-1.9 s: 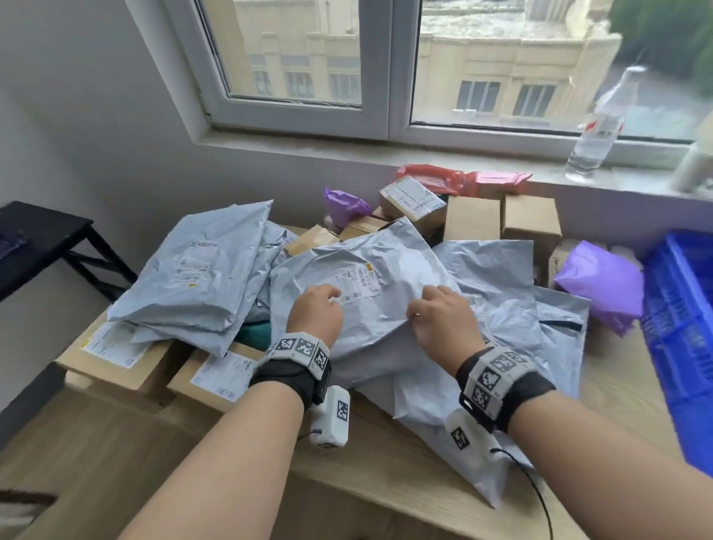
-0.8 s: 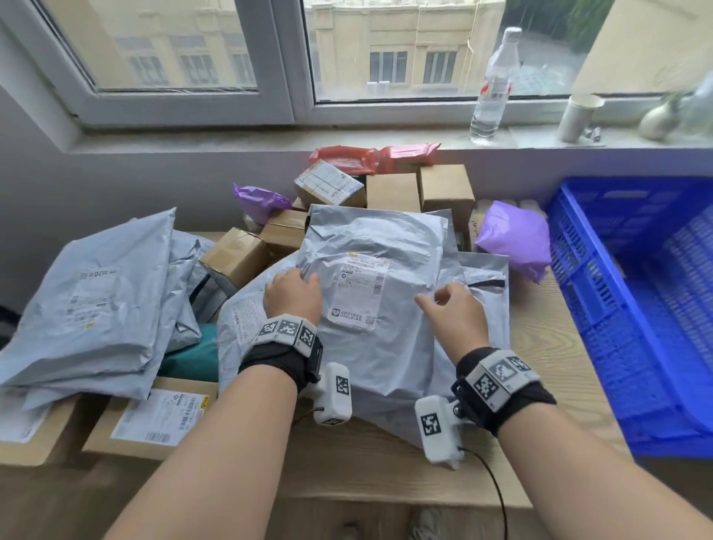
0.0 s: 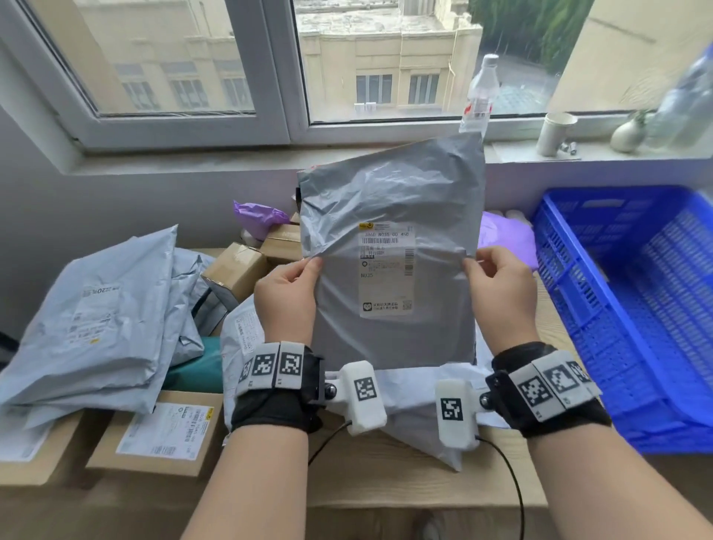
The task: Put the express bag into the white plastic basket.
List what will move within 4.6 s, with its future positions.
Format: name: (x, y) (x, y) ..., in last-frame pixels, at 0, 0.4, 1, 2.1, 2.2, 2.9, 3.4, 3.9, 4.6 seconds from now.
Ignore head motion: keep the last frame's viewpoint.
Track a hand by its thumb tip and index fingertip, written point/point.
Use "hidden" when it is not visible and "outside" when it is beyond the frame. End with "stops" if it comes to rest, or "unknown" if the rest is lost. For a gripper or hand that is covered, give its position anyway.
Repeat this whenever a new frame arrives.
gray express bag with yellow-marked label: (390, 258) (426, 160) (480, 14) (524, 181) (565, 216) outside outside outside outside
left hand: (316, 258)/(314, 256) (319, 178)/(310, 177) (286, 123)/(276, 116) (389, 219)/(385, 172) (422, 239)/(429, 193) outside outside outside outside
right hand: (466, 258)/(467, 259) (540, 179)/(537, 185) (643, 121)/(650, 118) (670, 219)/(664, 217) (699, 255)/(701, 254) outside outside outside outside

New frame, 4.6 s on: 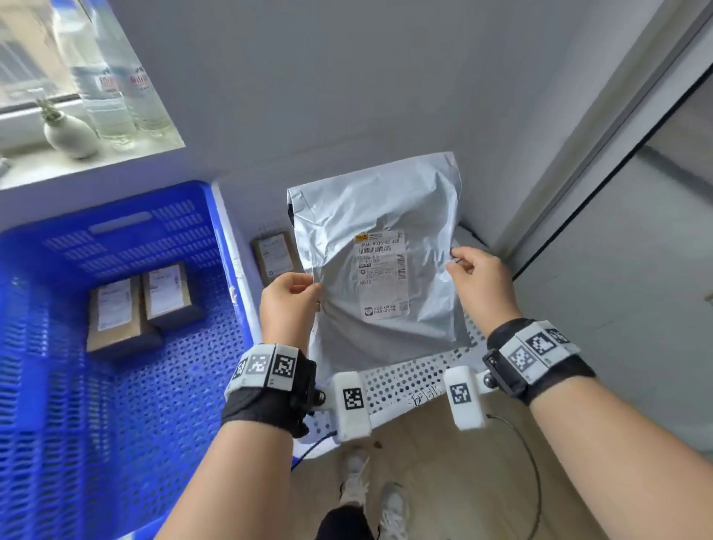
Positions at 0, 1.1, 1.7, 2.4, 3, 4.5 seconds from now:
gray express bag with yellow-marked label: (381, 267) (370, 328) (378, 332) (385, 347) hidden hidden
left hand: (318, 285)/(317, 283) (345, 336)/(345, 341) (350, 331)/(350, 334) (307, 259)/(299, 267) (42, 399)/(41, 388) unknown
right hand: (453, 263)/(450, 251) (419, 310)/(412, 311) (418, 313)/(418, 318) (400, 263)/(400, 249) (186, 335)/(185, 310) outside

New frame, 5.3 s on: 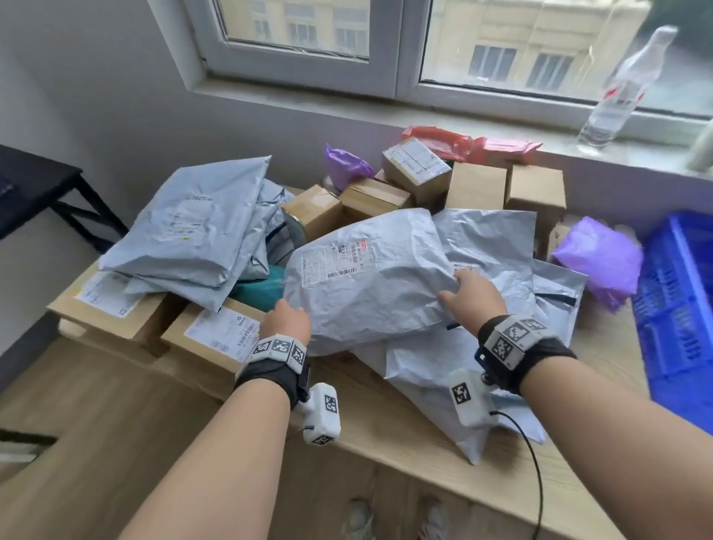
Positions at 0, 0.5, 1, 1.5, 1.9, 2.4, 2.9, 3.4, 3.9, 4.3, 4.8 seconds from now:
gray express bag with red-marked label: (370, 278) (380, 260) (434, 274) (443, 280) (445, 291) (435, 279) (433, 293) (479, 222) (555, 119) (603, 53) (603, 50)
left hand: (294, 311)/(286, 308) (300, 272)/(302, 269) (397, 297)/(380, 289) (406, 243)/(391, 218) (408, 241)/(390, 241) (387, 263)/(374, 274) (395, 259)/(387, 270) (428, 193)/(430, 199) (457, 113)/(447, 89) (466, 71)/(445, 37) (466, 60)/(451, 24)
right hand: (445, 291)/(450, 291) (476, 267)/(460, 261) (540, 279)/(537, 268) (475, 293)/(506, 326) (452, 294)/(477, 312) (493, 277)/(490, 281) (493, 309)/(486, 318) (566, 240)/(559, 246) (708, 146)/(700, 145) outside outside

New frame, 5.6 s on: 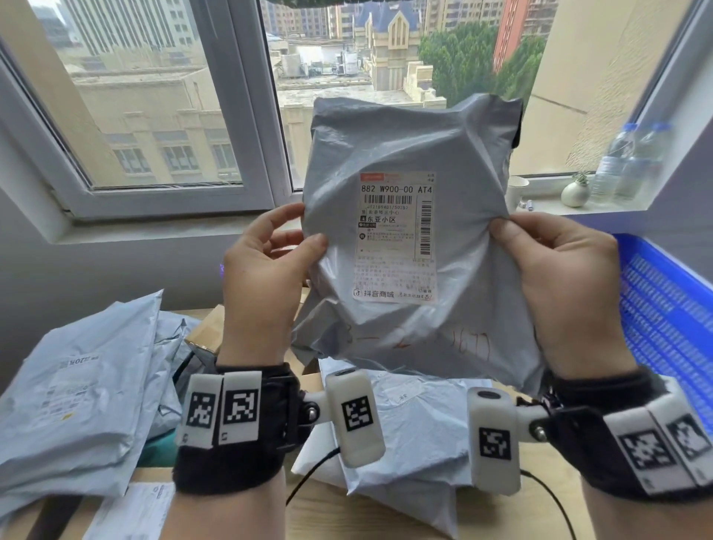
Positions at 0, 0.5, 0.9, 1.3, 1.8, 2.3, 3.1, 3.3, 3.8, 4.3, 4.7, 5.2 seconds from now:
gray express bag with red-marked label: (407, 232) (405, 221) (407, 161) (413, 161) (586, 249) outside outside outside outside outside outside outside
left hand: (323, 236)/(306, 204) (320, 241)/(299, 203) (311, 232)/(295, 198) (318, 237)/(303, 207) (464, 293)/(462, 267) outside outside outside outside outside outside outside
right hand: (495, 218)/(495, 215) (494, 226)/(495, 217) (518, 217)/(524, 200) (518, 231)/(526, 208) (696, 327)/(704, 309) outside outside outside outside outside outside outside

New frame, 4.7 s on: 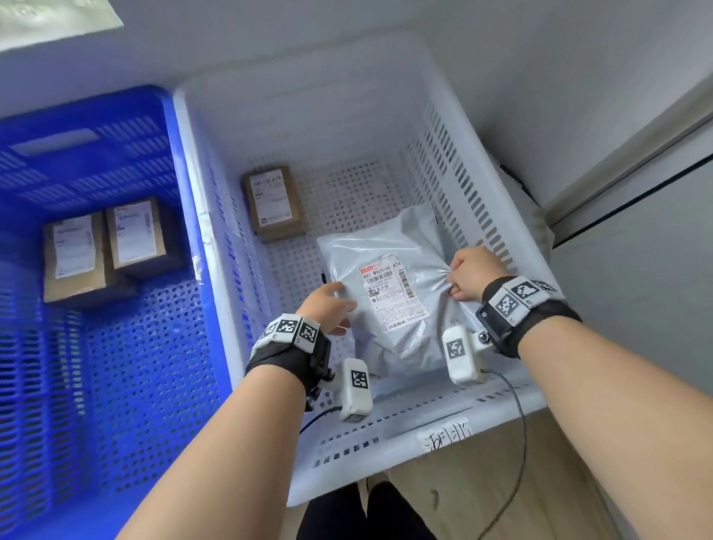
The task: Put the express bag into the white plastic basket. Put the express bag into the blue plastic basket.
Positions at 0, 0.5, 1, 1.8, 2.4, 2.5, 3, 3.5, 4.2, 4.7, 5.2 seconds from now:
gray express bag with red-marked label: (392, 289) (398, 307) (402, 316) (403, 320) (403, 320) (403, 320) hidden hidden hidden hidden hidden
left hand: (352, 304)/(344, 285) (361, 330)/(357, 295) (383, 343)/(372, 293) (370, 301)/(365, 255) (238, 260)/(207, 174) (188, 286)/(135, 192) outside outside outside outside outside
right hand: (451, 276)/(446, 277) (434, 298)/(420, 262) (434, 325)/(398, 275) (421, 268)/(419, 252) (323, 225)/(315, 202) (274, 237)/(265, 212) outside outside outside outside outside

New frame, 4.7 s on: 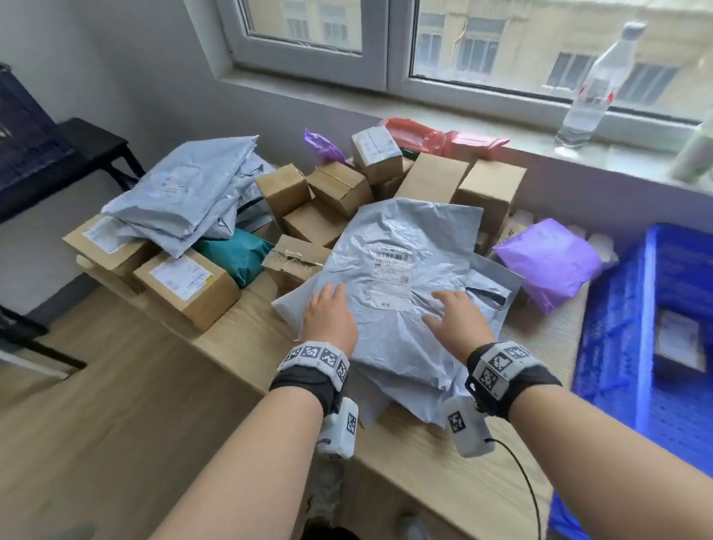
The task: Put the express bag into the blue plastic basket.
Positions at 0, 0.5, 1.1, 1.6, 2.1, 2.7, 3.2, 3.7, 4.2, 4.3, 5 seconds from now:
gray express bag with black-and-white label: (396, 284) (390, 285) (395, 287) (390, 290) (405, 260) (460, 171) (528, 25) outside (517, 56) (515, 61) outside
left hand: (345, 306)/(338, 280) (347, 280)/(334, 266) (346, 274)/(347, 279) (342, 280)/(340, 283) (350, 243)/(347, 253) (382, 136)/(384, 122) (400, 30)/(385, 30) outside outside outside outside
right hand: (424, 316)/(434, 293) (422, 320)/(440, 316) (426, 314)/(433, 314) (444, 311)/(437, 310) (473, 281)/(471, 267) (553, 203)/(552, 194) (652, 98)/(654, 115) outside outside outside outside

